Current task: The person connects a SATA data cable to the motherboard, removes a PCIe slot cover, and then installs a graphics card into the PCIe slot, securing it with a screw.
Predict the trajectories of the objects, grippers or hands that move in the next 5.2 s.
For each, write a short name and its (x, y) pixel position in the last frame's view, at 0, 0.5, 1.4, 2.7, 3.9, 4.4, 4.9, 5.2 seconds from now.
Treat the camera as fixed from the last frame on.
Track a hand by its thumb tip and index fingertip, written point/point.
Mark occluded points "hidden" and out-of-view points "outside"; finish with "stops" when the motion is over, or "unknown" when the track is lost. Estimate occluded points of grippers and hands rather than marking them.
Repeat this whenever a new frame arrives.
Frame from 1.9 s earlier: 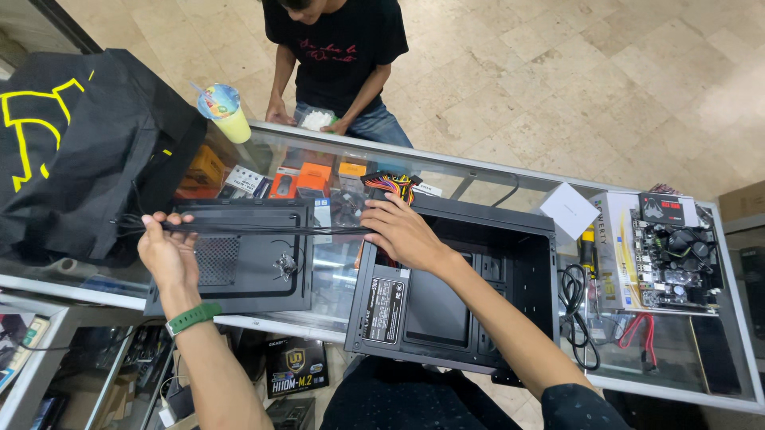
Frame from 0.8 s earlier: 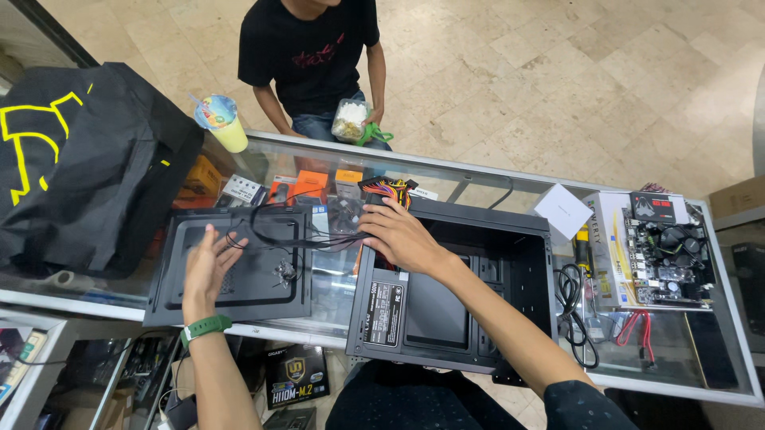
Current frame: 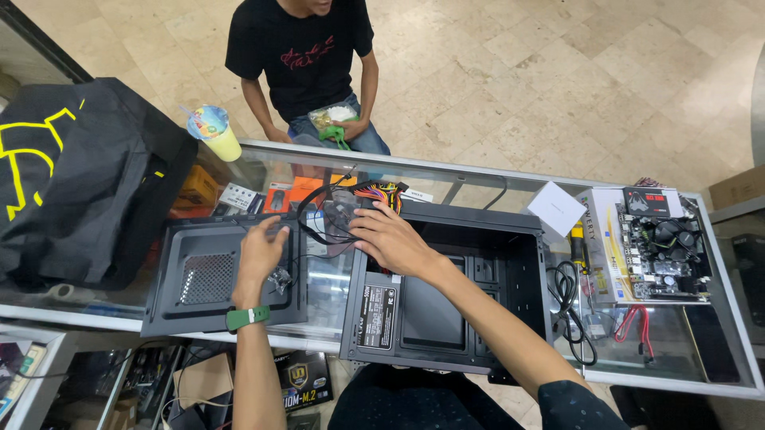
left hand: (283, 229)/(278, 218) (314, 265)/(286, 243) (340, 259)/(315, 217) (515, 315)/(512, 315) (557, 358)/(533, 330) (562, 369)/(540, 338) (567, 367)/(545, 347) (566, 367)/(544, 347)
right hand: (355, 243)/(352, 233) (356, 243)/(353, 233) (363, 255)/(361, 233) (586, 327)/(572, 328) (681, 277)/(682, 253) (668, 260)/(659, 207) (679, 271)/(677, 215) (687, 276)/(691, 222)

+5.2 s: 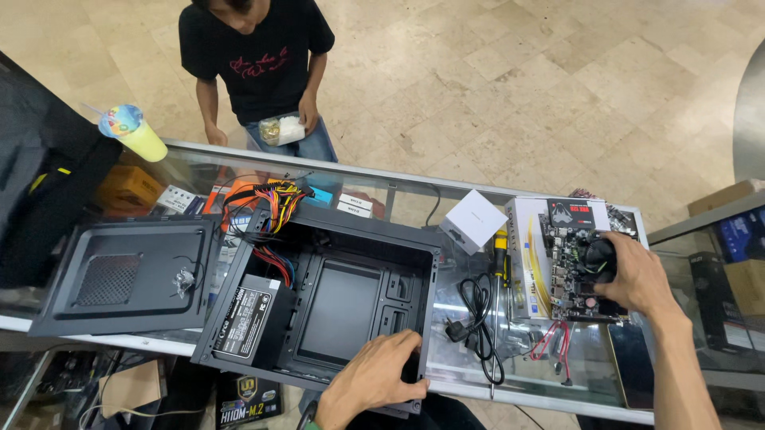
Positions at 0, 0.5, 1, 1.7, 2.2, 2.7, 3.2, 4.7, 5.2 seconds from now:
motherboard with CPU cooler: (588, 272) (621, 272) (637, 300) outside outside outside outside (405, 426) (348, 396)
left hand: (429, 384)/(415, 362) (428, 382)/(415, 360) (432, 376)/(413, 350) outside outside outside outside outside/(364, 413) (319, 416)/(309, 372)
right hand: (600, 293)/(604, 237) (623, 294)/(637, 232) (640, 332)/(664, 254) outside outside outside outside/(425, 423) outside outside/(320, 382)

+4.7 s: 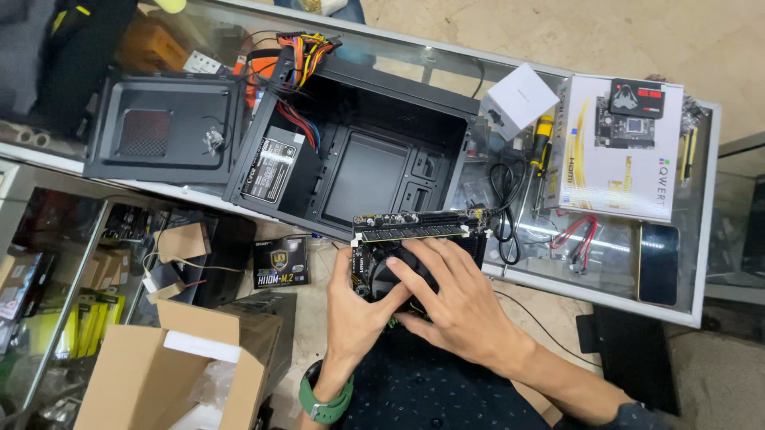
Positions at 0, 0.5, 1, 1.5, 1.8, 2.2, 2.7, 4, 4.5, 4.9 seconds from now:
black PC case: (353, 149) (353, 149) (360, 157) (358, 165) stops
motherboard with CPU cooler: (416, 263) (367, 232) (354, 143) (366, 173) (368, 187) (364, 200) (365, 195) (576, 158) (612, 180) (608, 178)
left hand: (405, 277)/(379, 248) (336, 238)/(329, 209) (241, 154)/(229, 130) (252, 148)/(252, 131) (253, 148)/(253, 134) (253, 146)/(252, 134) (254, 149)/(253, 136) (258, 126)/(257, 94) (238, 197)/(226, 192) (259, 202)/(266, 200)
right hand: (396, 310)/(393, 261) (341, 265)/(338, 209) (330, 166)/(331, 86) (343, 192)/(342, 134) (342, 203)/(342, 148) (340, 214)/(343, 162) (342, 209)/(348, 156) (553, 160)/(647, 108) (601, 172)/(656, 139) (596, 167)/(644, 137)

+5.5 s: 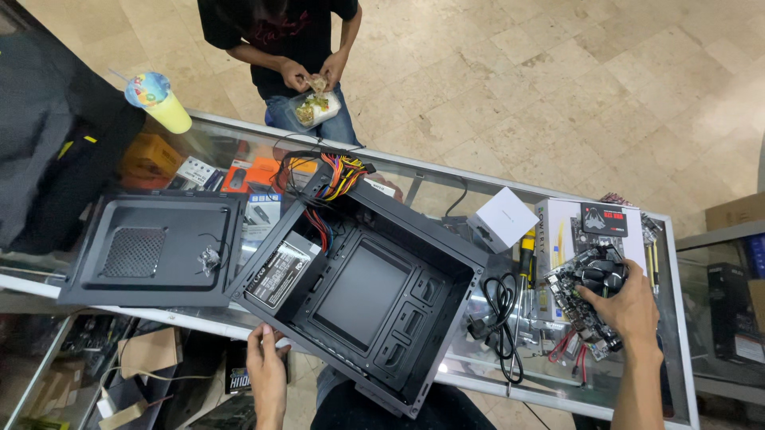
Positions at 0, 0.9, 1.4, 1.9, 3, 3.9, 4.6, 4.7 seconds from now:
black PC case: (359, 287) (358, 294) (360, 289) (364, 283) (365, 287) (367, 281) (369, 301) (369, 289)
left hand: (264, 332)/(273, 328) (264, 333)/(273, 331) (264, 339)/(293, 337) (280, 355)/(305, 338) (275, 338)/(299, 327) (314, 343)/(282, 334) (314, 336)/(290, 326) (315, 336)/(289, 327)
right hand: (580, 290)/(625, 266) (584, 286)/(620, 257) (437, 276)/(428, 273) (348, 343)/(347, 340) (330, 358)/(325, 354) (331, 354)/(326, 348) (329, 342)/(321, 338) (332, 341)/(322, 337)

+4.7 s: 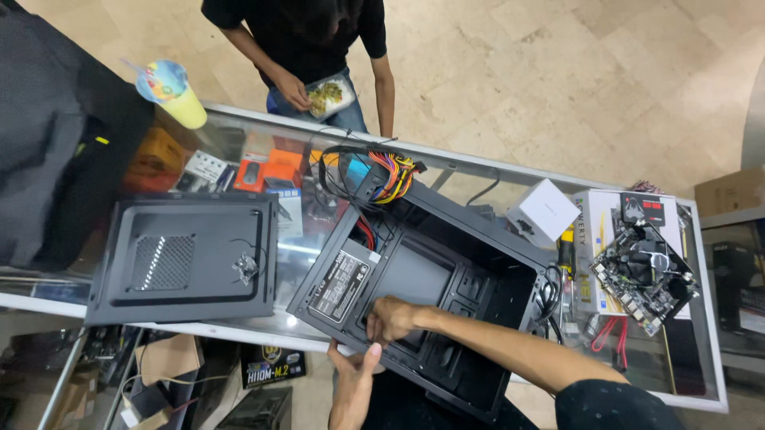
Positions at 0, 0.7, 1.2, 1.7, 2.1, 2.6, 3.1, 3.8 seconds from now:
right hand: (383, 348)/(371, 343) (387, 342)/(369, 339) (381, 351)/(371, 331) (384, 342)/(370, 336) (388, 341)/(370, 332) (389, 341)/(371, 334) (392, 342)/(373, 335) (419, 329)/(399, 328)

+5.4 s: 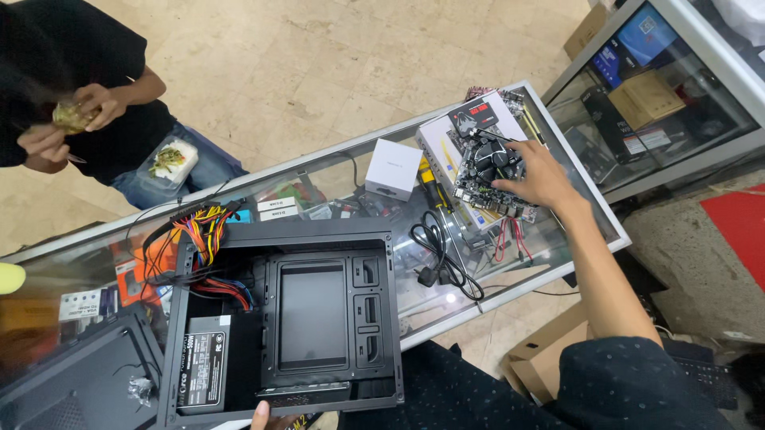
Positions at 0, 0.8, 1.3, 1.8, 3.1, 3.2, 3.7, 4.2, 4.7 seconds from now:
black PC case: hidden hidden (284, 331) (287, 339) (258, 363) (250, 358) (250, 358) (248, 314) (247, 305)
motherboard with CPU cooler: (496, 173) (500, 177) (497, 179) (500, 178) (306, 314) (302, 312) (318, 310) (324, 314) (330, 333)
right hand: (494, 186)/(506, 147) (508, 197)/(474, 154) (519, 189)/(465, 154) (520, 166)/(469, 159) (343, 303)/(244, 320) (340, 313)/(241, 324) (338, 303)/(273, 318) (318, 318)/(277, 335) (326, 331)/(281, 346)

